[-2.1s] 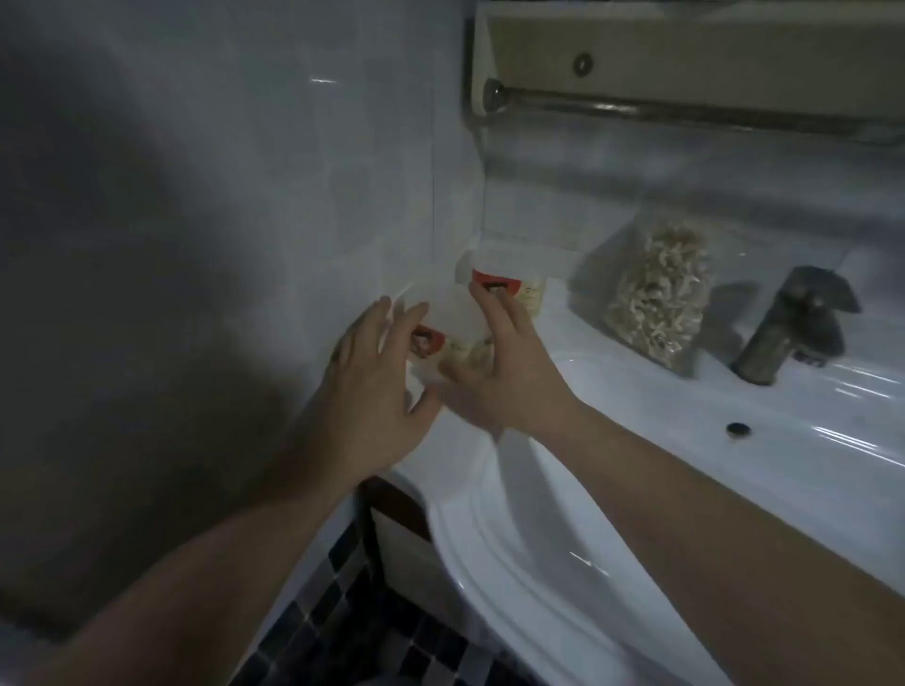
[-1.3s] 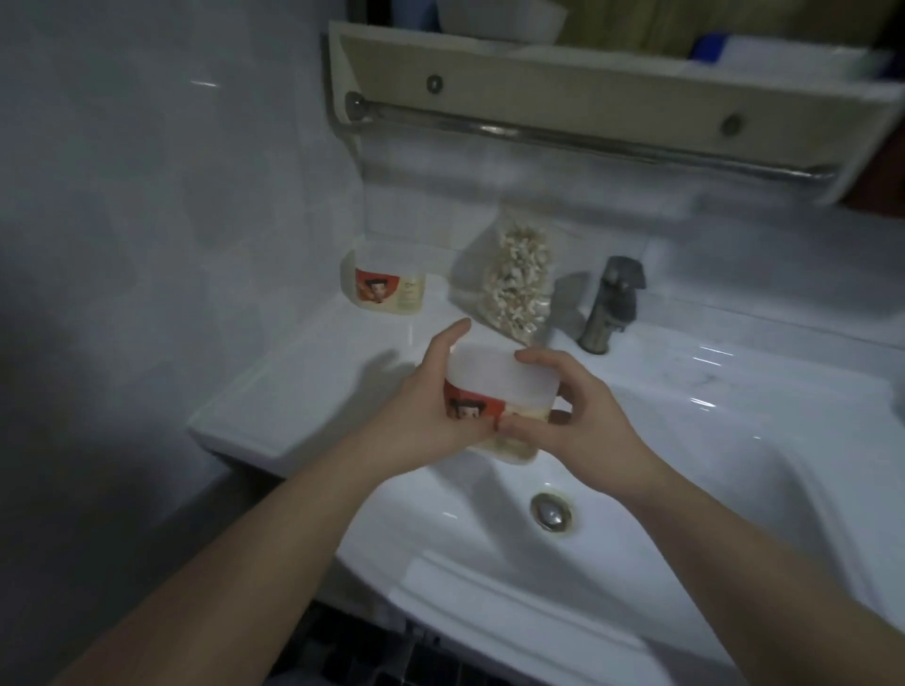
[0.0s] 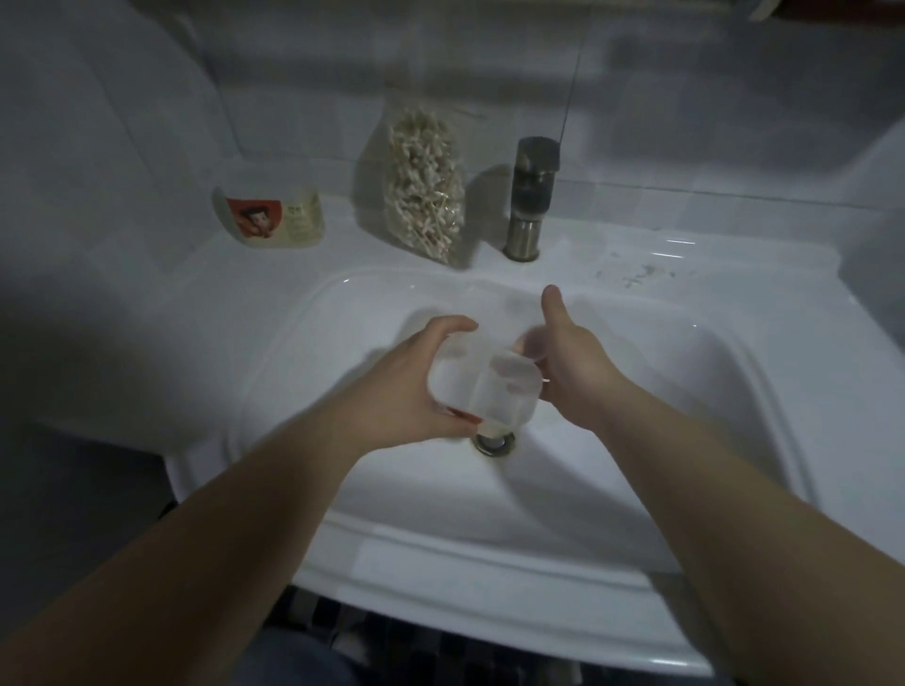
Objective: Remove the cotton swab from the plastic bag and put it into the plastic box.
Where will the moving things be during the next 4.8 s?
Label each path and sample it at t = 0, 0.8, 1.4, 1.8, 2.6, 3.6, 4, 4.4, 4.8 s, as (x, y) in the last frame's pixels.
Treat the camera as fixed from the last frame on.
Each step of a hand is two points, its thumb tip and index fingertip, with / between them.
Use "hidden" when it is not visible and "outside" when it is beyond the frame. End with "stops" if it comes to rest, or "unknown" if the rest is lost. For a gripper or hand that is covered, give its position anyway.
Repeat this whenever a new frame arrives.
clear plastic box with red and yellow label: (484, 385) (474, 413) (474, 424) stops
clear plastic bag of cotton swabs: (424, 184) (424, 184) (424, 184) (424, 168) (452, 302) (575, 385) (572, 390) (576, 401) (566, 410)
left hand: (473, 426)/(468, 323) (430, 432)/(446, 334) (390, 301)/(374, 216) (382, 302)/(346, 223) (375, 287)/(388, 283) (552, 338)/(526, 359) (557, 337)/(542, 355) (559, 350)/(547, 367) (554, 357)/(550, 373)
right hand: (550, 288)/(511, 347) (504, 367)/(519, 395) (432, 268)/(460, 224) (383, 207)/(457, 165) (449, 352)/(477, 292) (616, 386)/(606, 367) (605, 320)/(622, 331) (557, 324)/(595, 348) (560, 336)/(591, 351)

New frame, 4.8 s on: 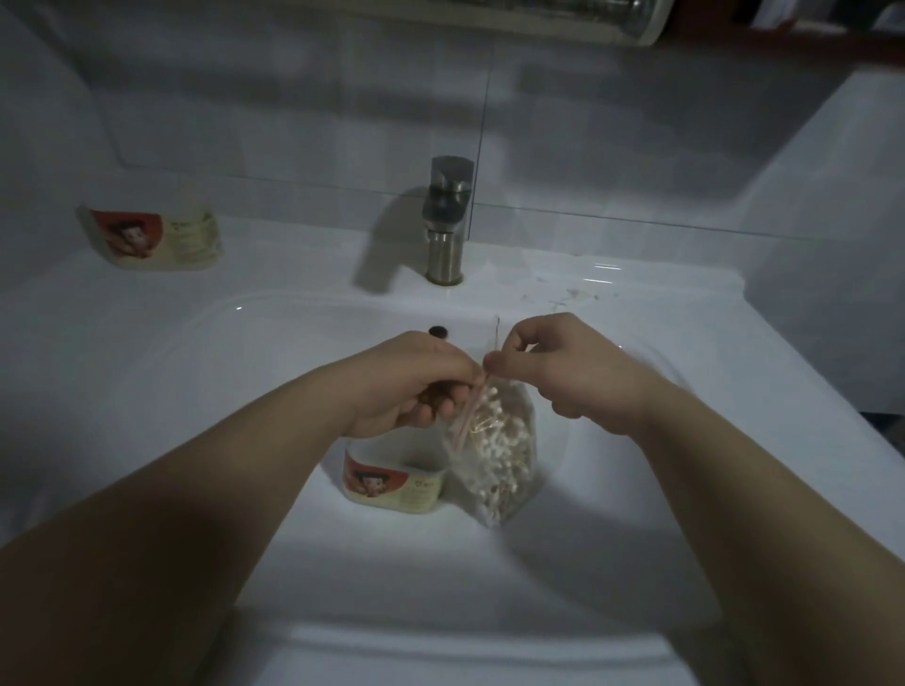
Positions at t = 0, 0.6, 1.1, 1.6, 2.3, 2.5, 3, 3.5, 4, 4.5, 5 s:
clear plastic bag of cotton swabs: (492, 441) (499, 427) (494, 436) (491, 440) (485, 435) (485, 421) (485, 430) (476, 444) stops
bundle of cotton swabs: hidden hidden hidden hidden hidden hidden hidden hidden (506, 339) (480, 319) (428, 262)
left hand: (477, 381)/(470, 398) (480, 349)/(489, 361) (490, 373)/(498, 385) (481, 369)/(478, 379) (468, 381)/(469, 362) (440, 354)/(451, 325) (448, 360)/(470, 344) (470, 345)/(503, 339) (493, 336)/(500, 355) (481, 320)/(498, 341) (430, 268)/(448, 275)
right hand: (481, 357)/(515, 372) (485, 323)/(503, 344) (486, 355)/(528, 377) (510, 349)/(527, 361) (512, 349)/(528, 368) (544, 342)/(557, 341) (539, 327)/(532, 325) (489, 382)/(489, 383) (524, 314)/(523, 325) (501, 305)/(503, 287) (465, 385)/(466, 383)

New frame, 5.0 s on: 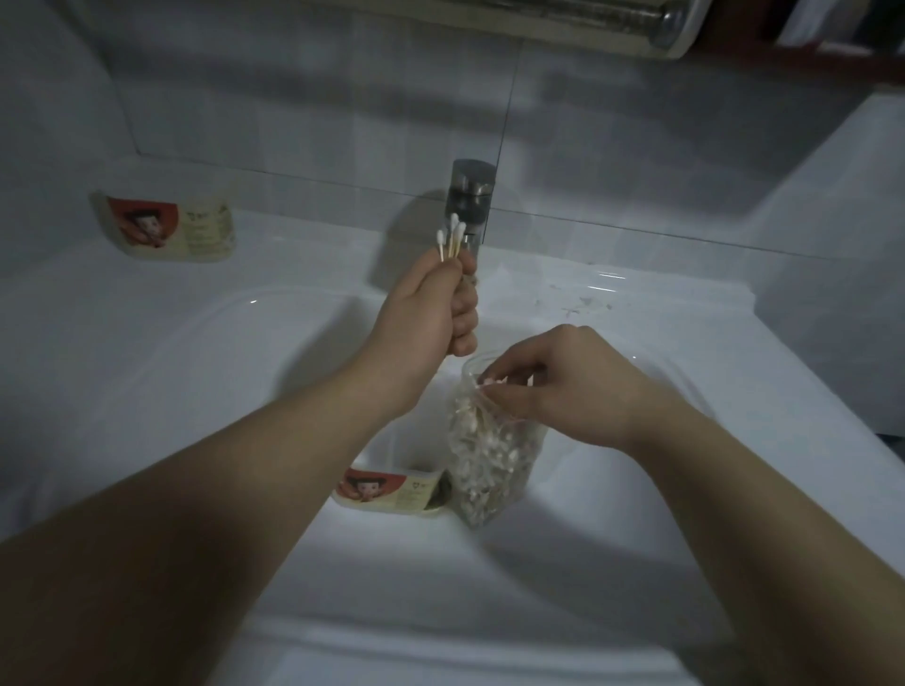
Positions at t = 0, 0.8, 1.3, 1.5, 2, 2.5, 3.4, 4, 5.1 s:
bundle of cotton swabs: (451, 262) (479, 293) (498, 307) (510, 314) (473, 283) (421, 265) (487, 311) (482, 302) (448, 273)
left hand: (452, 268)/(471, 275) (477, 288)/(502, 301) (512, 308)/(522, 320) (518, 319)/(532, 348) (478, 275)/(507, 298) (427, 246)/(449, 269) (505, 308)/(506, 345) (520, 292)/(512, 323) (462, 258)/(476, 293)
right hand: (483, 387)/(483, 386) (518, 318)/(519, 336) (525, 295)/(516, 314) (521, 301)/(509, 328) (469, 375)/(491, 392) (487, 347)/(524, 385) (548, 283)/(524, 307) (511, 310)/(509, 359) (496, 313)/(491, 345)

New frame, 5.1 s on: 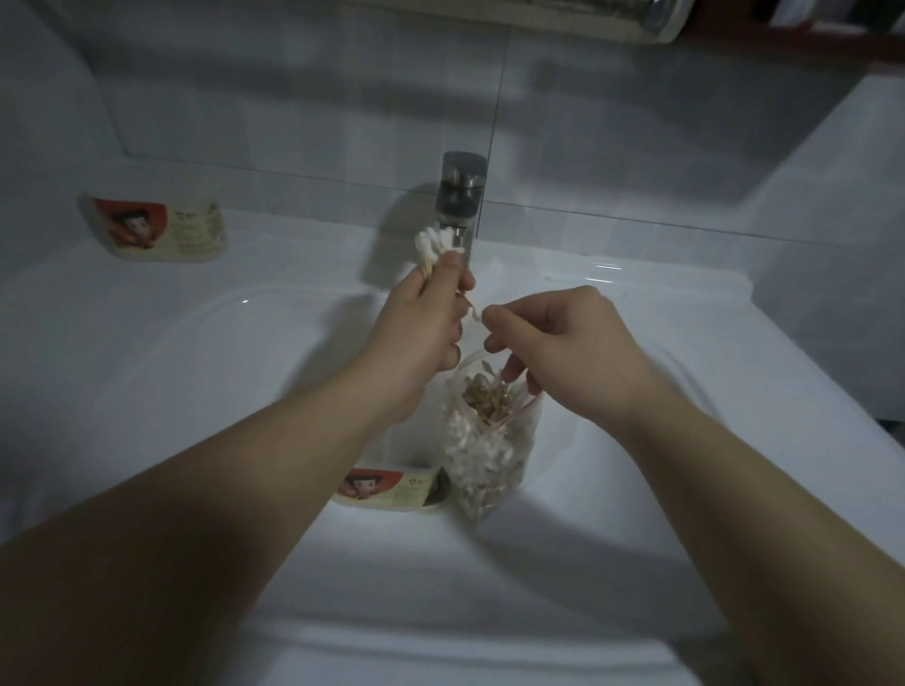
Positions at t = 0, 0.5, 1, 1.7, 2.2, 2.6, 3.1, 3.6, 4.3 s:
bundle of cotton swabs: (440, 267) (427, 259) (412, 275) (468, 284) (482, 305) (474, 327) (481, 325) (458, 302) (471, 307)
left hand: (453, 251)/(468, 287) (438, 236)/(463, 261) (407, 245)/(433, 257) (486, 272)/(502, 307) (503, 308)/(528, 326) (496, 308)/(511, 320) (498, 321)/(516, 330) (480, 289)/(488, 300) (499, 292)/(487, 319)
right hand: (489, 306)/(485, 339) (437, 370)/(456, 390) (491, 358)/(499, 371) (475, 336)/(493, 266) (463, 376)/(474, 247) (453, 415)/(466, 265) (461, 380)/(465, 274) (487, 341)/(487, 300) (489, 391)/(476, 385)

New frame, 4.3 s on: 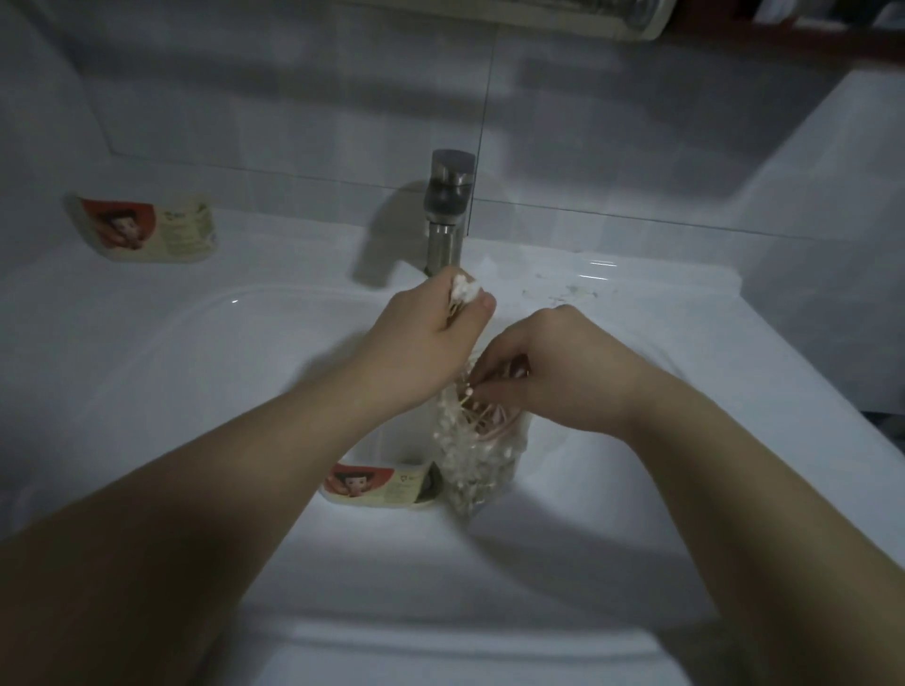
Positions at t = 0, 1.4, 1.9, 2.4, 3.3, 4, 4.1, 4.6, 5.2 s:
bundle of cotton swabs: (460, 304) (449, 281) (449, 275) (431, 262) (462, 309) (437, 274) (442, 280) (457, 311) (463, 317)
small loose bunch of cotton swabs: hidden (490, 351) (491, 341) (518, 332) (529, 307) (524, 311) (509, 322) (516, 309) (522, 310)
left hand: (488, 289)/(476, 316) (470, 258)/(476, 282) (464, 253)/(462, 278) (447, 235)/(452, 274) (507, 280)/(490, 352) (459, 249)/(473, 290) (465, 257)/(486, 293) (487, 298)/(486, 330) (494, 303)/(493, 346)
right hand: (479, 387)/(466, 382) (485, 351)/(486, 345) (480, 327)/(480, 325) (522, 320)/(521, 309) (530, 291)/(526, 278) (530, 297)/(528, 285) (517, 310)/(512, 296) (518, 292)/(520, 282) (518, 296)/(515, 286)

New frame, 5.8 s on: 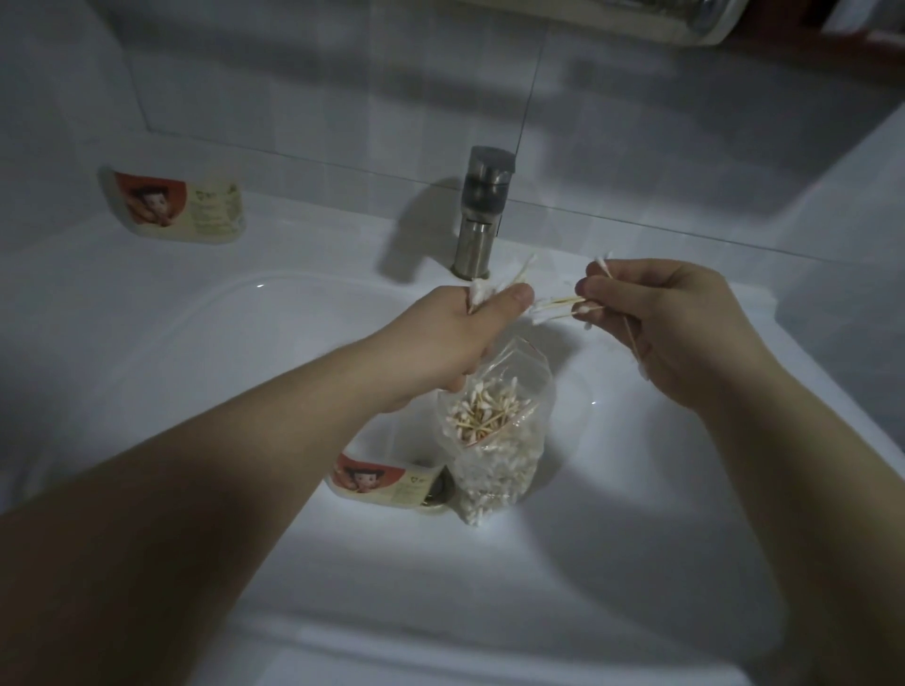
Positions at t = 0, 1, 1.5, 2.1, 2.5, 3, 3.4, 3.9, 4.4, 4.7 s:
bundle of cotton swabs: (484, 303) (479, 310) (500, 310) (506, 318) (487, 292) (479, 291) (456, 268) (449, 264) (463, 269) (466, 269)
small loose bunch of cotton swabs: (590, 303) (547, 318) (556, 301) (558, 298) (583, 283) hidden hidden hidden hidden hidden
left hand: (526, 282)/(510, 347) (504, 294)/(509, 342) (548, 307)/(527, 348) (526, 348)/(541, 350) (526, 285)/(500, 323) (525, 284)/(520, 307) (476, 247)/(489, 279) (471, 225)/(487, 265) (491, 247)/(497, 278) (495, 254)/(503, 275)
right hand: (584, 286)/(584, 280) (544, 302)/(541, 288) (541, 292)/(536, 278) (543, 293)/(539, 283) (568, 278)/(572, 246) (538, 302)/(525, 263) (515, 330)/(506, 338) (497, 423)/(479, 426) (486, 426)/(501, 440) (493, 373)/(496, 381)

